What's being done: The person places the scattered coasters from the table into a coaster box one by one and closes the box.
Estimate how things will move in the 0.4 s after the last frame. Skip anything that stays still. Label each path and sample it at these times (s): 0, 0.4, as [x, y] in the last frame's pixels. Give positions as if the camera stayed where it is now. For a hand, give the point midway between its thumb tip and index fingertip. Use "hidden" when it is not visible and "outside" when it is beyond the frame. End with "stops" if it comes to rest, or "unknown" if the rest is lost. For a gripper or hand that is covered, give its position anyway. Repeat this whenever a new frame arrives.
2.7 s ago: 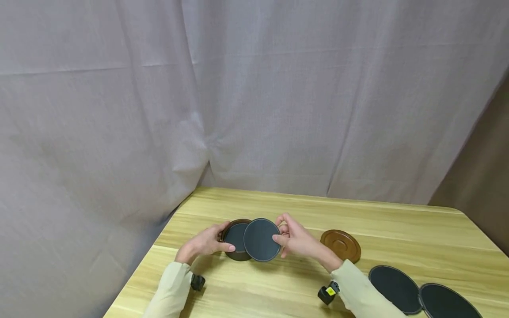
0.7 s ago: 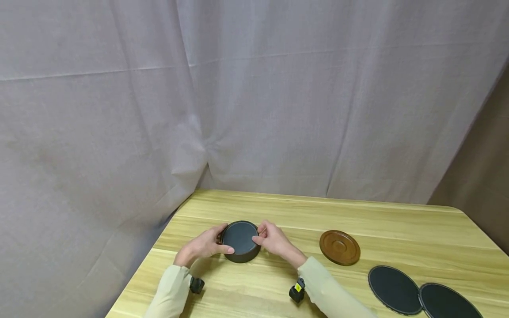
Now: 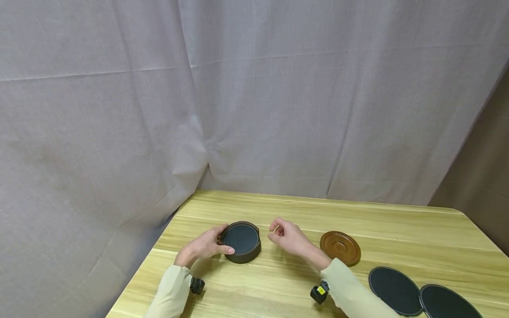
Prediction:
right hand: [278, 233] [293, 239]

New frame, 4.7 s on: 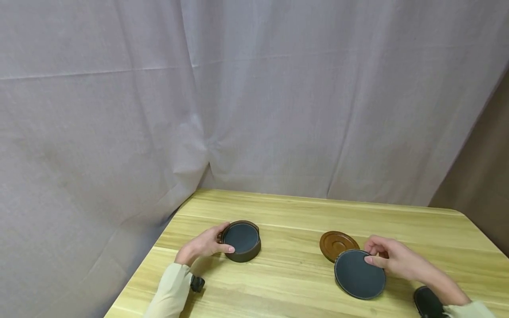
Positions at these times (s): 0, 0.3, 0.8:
black round coaster: [360, 274] [348, 269] [322, 255]
right hand: [372, 255] [360, 250] [333, 236]

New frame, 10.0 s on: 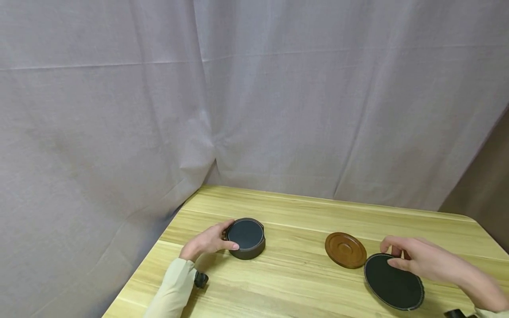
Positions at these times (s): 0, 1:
black round coaster: [394, 282] [331, 255]
right hand: [390, 258] [339, 236]

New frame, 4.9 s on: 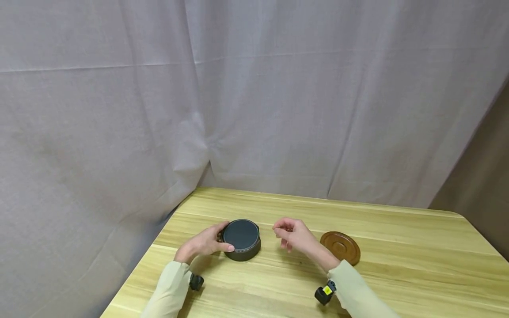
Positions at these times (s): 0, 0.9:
right hand: [281, 230] [319, 235]

